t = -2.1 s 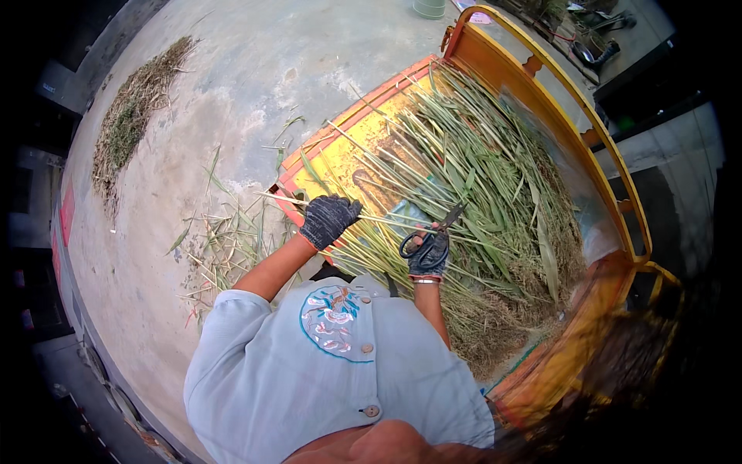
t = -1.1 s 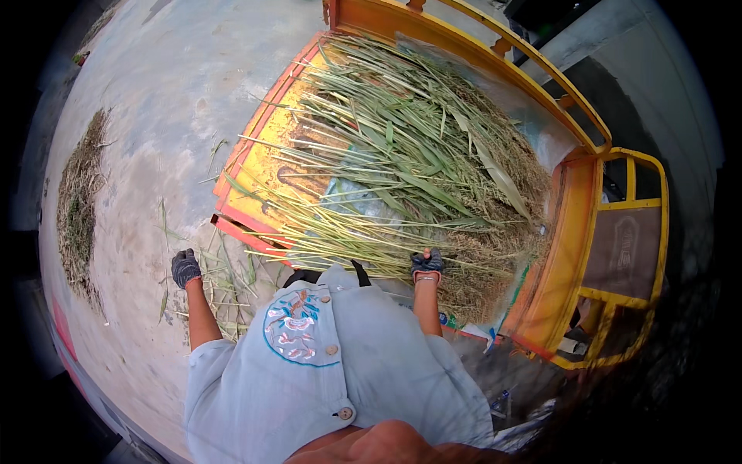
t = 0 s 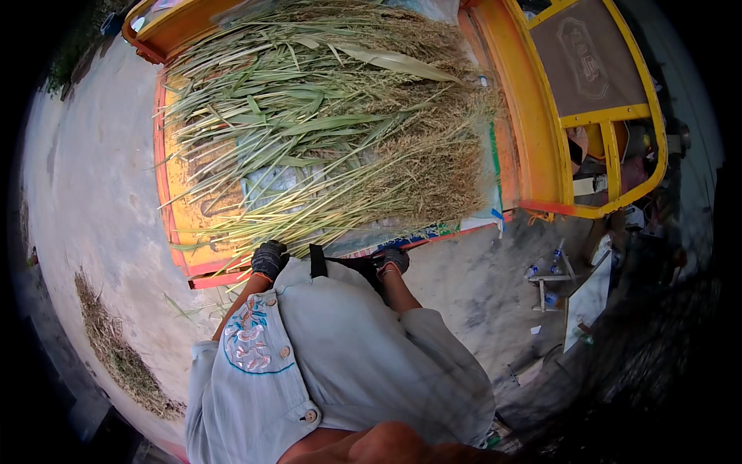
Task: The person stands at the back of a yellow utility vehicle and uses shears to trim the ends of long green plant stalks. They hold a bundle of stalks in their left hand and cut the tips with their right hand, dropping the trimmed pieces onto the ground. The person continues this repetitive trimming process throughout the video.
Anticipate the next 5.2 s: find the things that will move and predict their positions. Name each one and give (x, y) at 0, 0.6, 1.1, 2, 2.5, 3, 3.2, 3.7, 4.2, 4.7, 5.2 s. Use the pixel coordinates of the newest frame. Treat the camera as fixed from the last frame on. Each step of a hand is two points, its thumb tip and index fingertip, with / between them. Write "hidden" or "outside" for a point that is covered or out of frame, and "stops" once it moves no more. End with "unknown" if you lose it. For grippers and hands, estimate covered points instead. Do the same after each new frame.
black scissors: (378, 256) (380, 240) (367, 233) stops
green stalk with broad leaf and seed head: hidden hidden hidden hidden hidden hidden hidden (327, 173) (338, 197) (350, 203) (344, 190)
left hand: (288, 256)/(284, 249) (286, 271)/(285, 267) (262, 220)/(255, 213) (276, 244)/(271, 237) (279, 248)/(275, 247) (190, 328)/(182, 334) (233, 276)/(229, 278) (229, 226)/(217, 218) (311, 224)/(305, 220) (293, 234)/(287, 228) (316, 211)/(307, 211)
right hand: (388, 240)/(390, 246) (376, 236)/(378, 240) (366, 246)/(372, 244) (373, 155)/(365, 159) (412, 157)/(403, 160) (397, 153)/(415, 151) (358, 151)/(362, 158) (346, 155)/(343, 156) (360, 174)/(356, 175) (385, 169)/(382, 173) (377, 157)/(369, 166)

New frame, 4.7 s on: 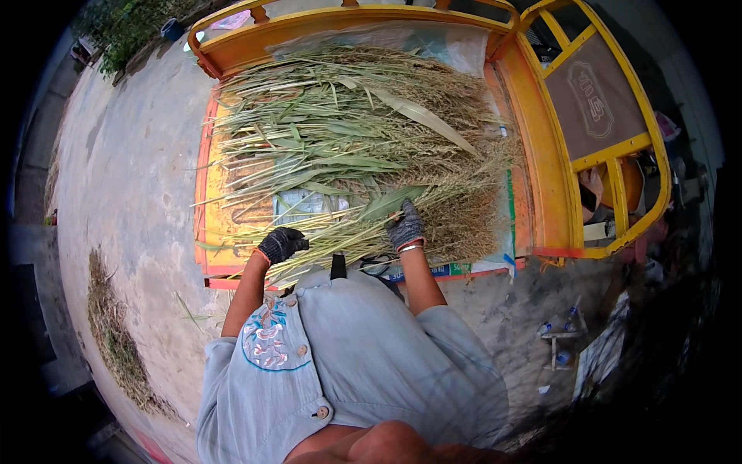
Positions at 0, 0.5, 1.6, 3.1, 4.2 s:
long green stalk with seed head: hidden hidden (304, 172) (351, 195) (361, 196)
left hand: (310, 245)/(306, 241) (334, 226)/(327, 227) (226, 282)/(222, 286) (187, 317)/(182, 320) (340, 217)/(337, 203)
right hand: (401, 202)/(399, 206) (396, 191)/(389, 200) (340, 157)/(344, 151) (390, 183)/(392, 178) (374, 206)/(384, 197)

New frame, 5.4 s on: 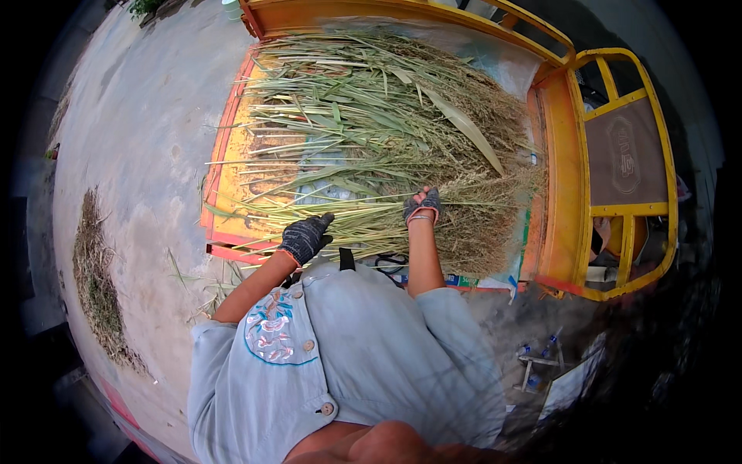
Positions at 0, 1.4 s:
left hand: (331, 237)/(331, 223) (249, 256)/(242, 260)
right hand: (434, 190)/(425, 189) (357, 173)/(363, 164)

